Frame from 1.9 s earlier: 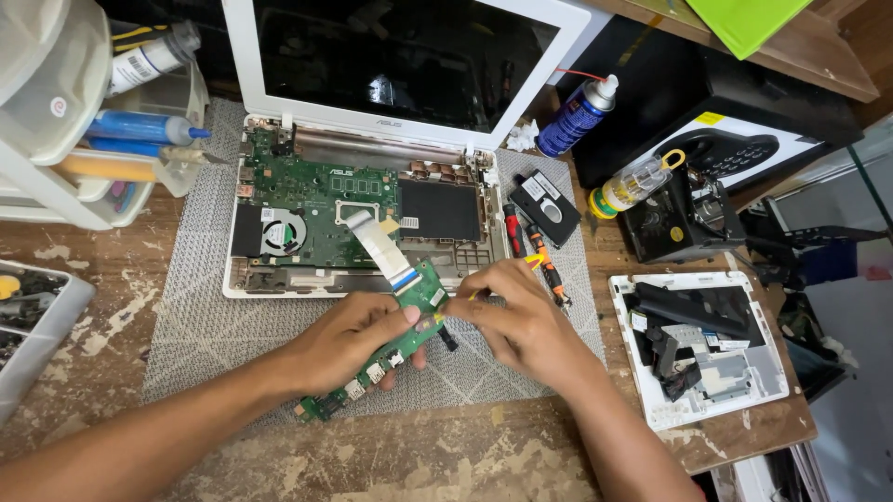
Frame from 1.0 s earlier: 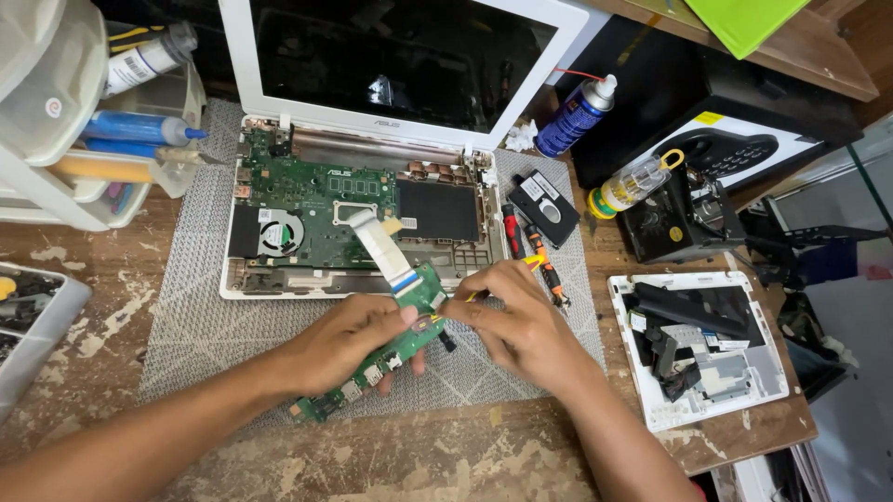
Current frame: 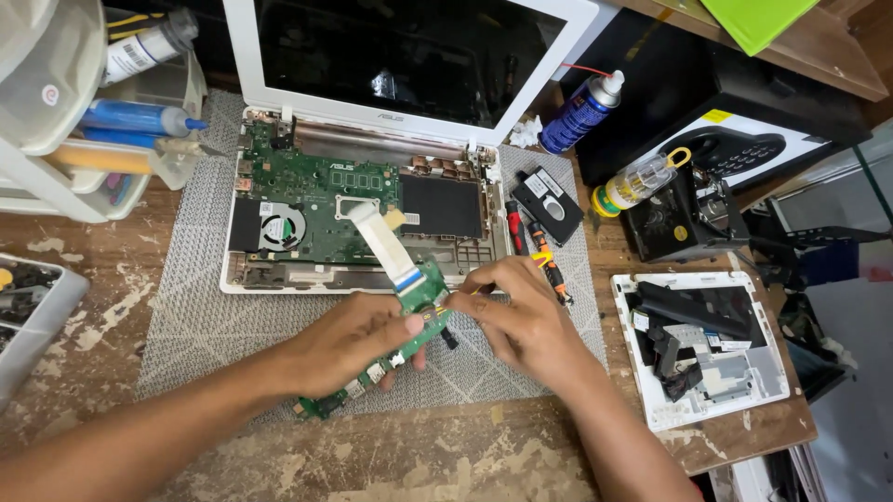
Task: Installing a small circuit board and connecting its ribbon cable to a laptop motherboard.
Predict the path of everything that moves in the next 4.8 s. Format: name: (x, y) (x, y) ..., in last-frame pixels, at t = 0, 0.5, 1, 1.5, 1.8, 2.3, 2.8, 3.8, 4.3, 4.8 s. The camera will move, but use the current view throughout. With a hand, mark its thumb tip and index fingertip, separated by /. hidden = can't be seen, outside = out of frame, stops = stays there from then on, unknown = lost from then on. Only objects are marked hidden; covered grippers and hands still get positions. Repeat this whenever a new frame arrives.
small green circuit board with ribbon cable: (396, 346) (398, 343) (388, 328) (389, 325) (388, 316) (383, 313) (392, 323) (450, 329) (483, 329) (481, 322)
small yellow-handled brush: (488, 286) (490, 284) (490, 286) (469, 323) (471, 330) (466, 324) (468, 328) (534, 284) (543, 272) (541, 266)
left hand: (415, 321)/(421, 356) (414, 318)/(417, 354) (390, 275)/(426, 327) (397, 288)/(421, 328) (384, 275)/(427, 306) (372, 264)/(418, 302) (394, 290)/(428, 324) (365, 256)/(447, 286) (377, 272)/(445, 278) (393, 275)/(428, 290)
right hand: (494, 309)/(447, 301) (493, 306)/(446, 300) (487, 297)/(453, 297) (453, 320)/(441, 322) (450, 322)/(438, 326) (451, 321)/(442, 325) (450, 322)/(440, 326) (498, 283)/(486, 288) (519, 256)/(503, 278) (517, 253)/(504, 276)

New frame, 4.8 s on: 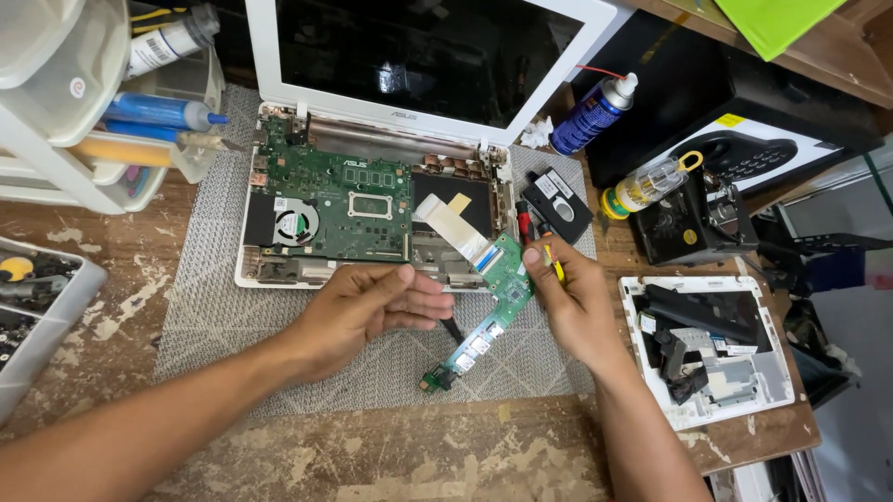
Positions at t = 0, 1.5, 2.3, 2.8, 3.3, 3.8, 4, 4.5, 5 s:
small green circuit board with ribbon cable: (493, 319) (472, 332) (472, 332) (475, 332) (469, 340) (450, 339) (443, 348) (428, 347) (418, 352)
small yellow-handled brush: (554, 265) (521, 349) (559, 311) (522, 284) (538, 292) (526, 299) (506, 316) (514, 304) (505, 299)
left hand: (407, 270)/(441, 287) outside/(430, 420) (448, 421)/(426, 386) (433, 349)/(445, 330) (438, 353)/(439, 319) (436, 347)/(445, 251) (429, 338)/(440, 268) (421, 317)/(443, 264) (427, 317)/(418, 324)
right hand: (530, 252)/(517, 275) (469, 403)/(433, 328) (493, 327)/(486, 300) (490, 293)/(493, 269) (489, 297)/(483, 282) (481, 300)/(476, 276) (469, 313)/(457, 287) (494, 299)/(481, 273) (479, 297)/(480, 308)

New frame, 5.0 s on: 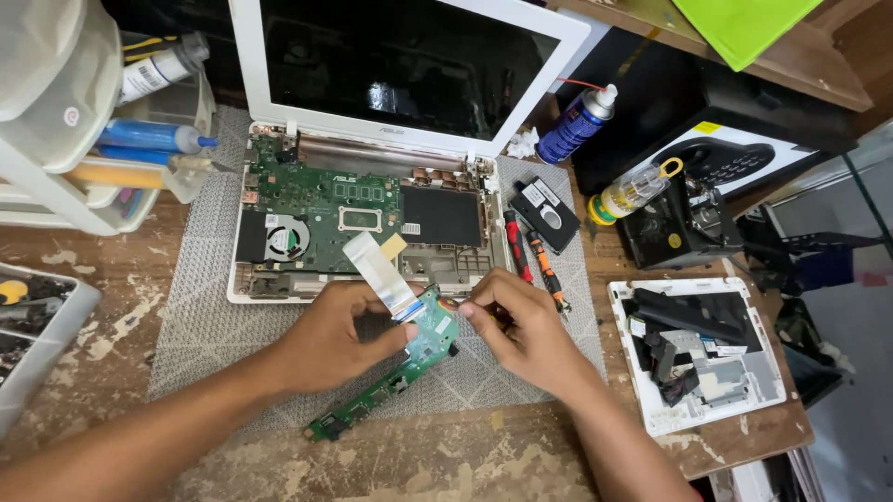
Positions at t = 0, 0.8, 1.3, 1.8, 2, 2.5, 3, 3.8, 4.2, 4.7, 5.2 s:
small green circuit board with ribbon cable: (406, 363) (407, 377) (404, 373) (392, 373) (389, 371) (392, 359) (382, 367) (380, 368) (379, 365) stops
small yellow-handled brush: (491, 308) (501, 308) (484, 329) (501, 308) (502, 307) (498, 292) (485, 299) (478, 315) (477, 311) (493, 300) (487, 306)
left hand: (415, 328)/(406, 335) (412, 352)/(429, 331) (412, 345)/(419, 337) (413, 330)/(418, 332) (412, 331)/(414, 334) (407, 329)/(416, 325) (397, 356)/(417, 321) (406, 356)/(420, 326) (404, 349)/(419, 320) (410, 350)/(421, 327) (407, 346)/(429, 301)
right hand: (466, 306)/(467, 317) (479, 297)/(478, 312) (455, 326)/(459, 338) (466, 298)/(470, 310) (472, 310)/(471, 316) (476, 303)/(452, 308) (458, 317)/(444, 323) (443, 327)/(435, 329) (439, 324)/(433, 328) (450, 313)/(446, 311) (449, 324)/(445, 323)

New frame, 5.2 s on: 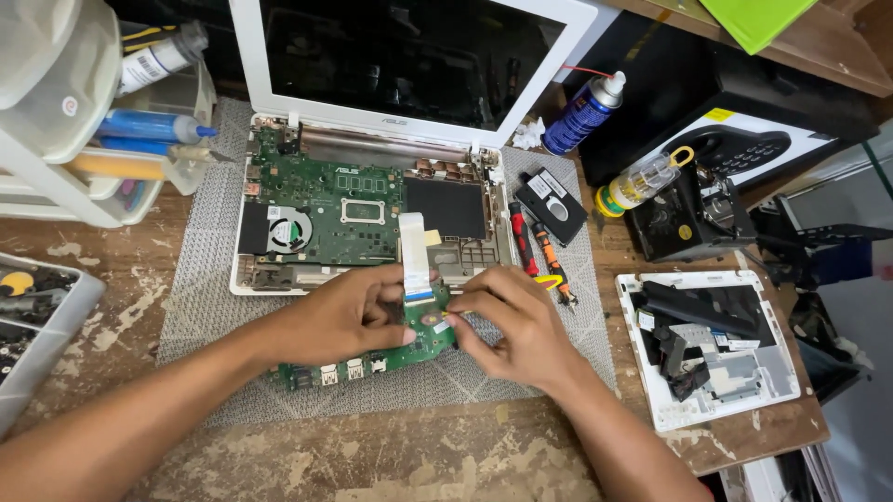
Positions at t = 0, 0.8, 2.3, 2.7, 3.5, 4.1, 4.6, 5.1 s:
left hand: (411, 338)/(433, 293) (409, 342)/(429, 302) (409, 344)/(421, 320) (414, 343)/(425, 319) (409, 340)/(433, 299) (413, 335)/(430, 302) (416, 333)/(430, 302) (418, 331)/(427, 310)
right hand: (454, 316)/(450, 315) (451, 313)/(446, 312) (435, 325)/(431, 325) (438, 320)/(438, 320) (445, 312)/(439, 312) (456, 306)/(454, 307) (459, 298)/(457, 298) (458, 299)/(457, 300)

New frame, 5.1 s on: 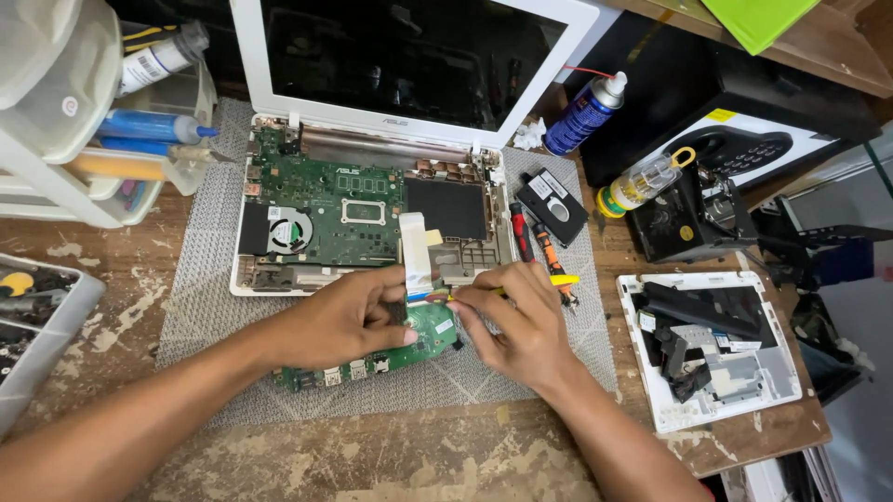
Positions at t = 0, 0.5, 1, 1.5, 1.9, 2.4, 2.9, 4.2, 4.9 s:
small yellow-handled brush: (504, 289) (492, 305) (493, 306) (498, 303) (500, 304) (504, 298) (493, 305) (486, 311) (496, 296)
right hand: (457, 302)/(456, 302) (445, 320)/(441, 322) (450, 321)/(446, 324) (458, 322)/(456, 327) (460, 325)/(460, 330) (463, 315)/(461, 318) (452, 321)/(451, 324) (447, 329)/(446, 334) (456, 311)/(452, 314)

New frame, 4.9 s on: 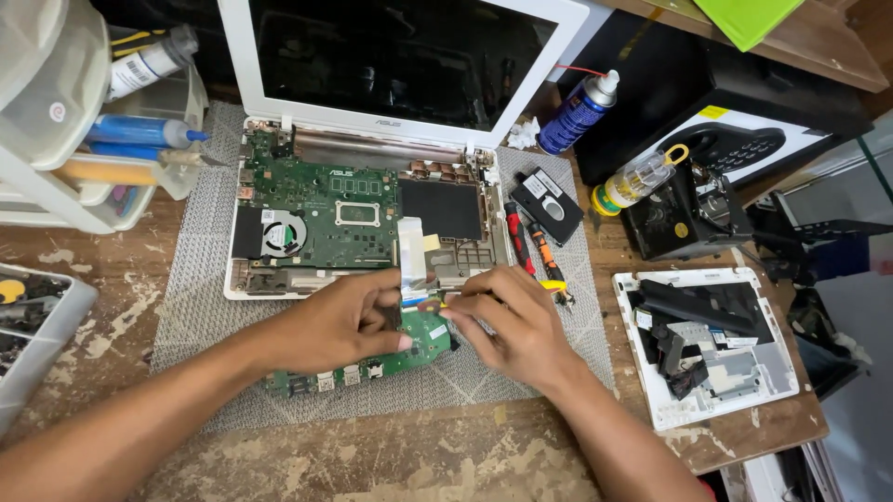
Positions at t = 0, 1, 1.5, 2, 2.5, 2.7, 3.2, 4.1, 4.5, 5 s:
small green circuit board with ribbon cable: (378, 361) (380, 363) (379, 361) (379, 361) (376, 367) (374, 372) (371, 376) (410, 347) (410, 348) (402, 352)
small yellow-handled brush: (493, 296) (483, 306) (490, 301) (492, 296) (505, 292) (500, 292) (485, 295) (464, 322) (464, 317) (479, 304)
left hand: (404, 346)/(420, 313) (406, 349)/(421, 319) (412, 345)/(430, 308) (409, 346)/(428, 301) (400, 354)/(424, 309) (396, 356)/(419, 321) (397, 354)/(426, 332) (397, 321)/(422, 257) (398, 328)/(423, 263) (398, 322)/(415, 260)
right hand: (453, 311)/(448, 314) (438, 326)/(440, 328) (446, 318)/(445, 319) (449, 312)/(444, 313) (471, 311)/(466, 313) (471, 317)/(461, 322) (459, 316)/(446, 324) (433, 322)/(425, 320) (427, 318)/(422, 321) (452, 301)/(442, 304)

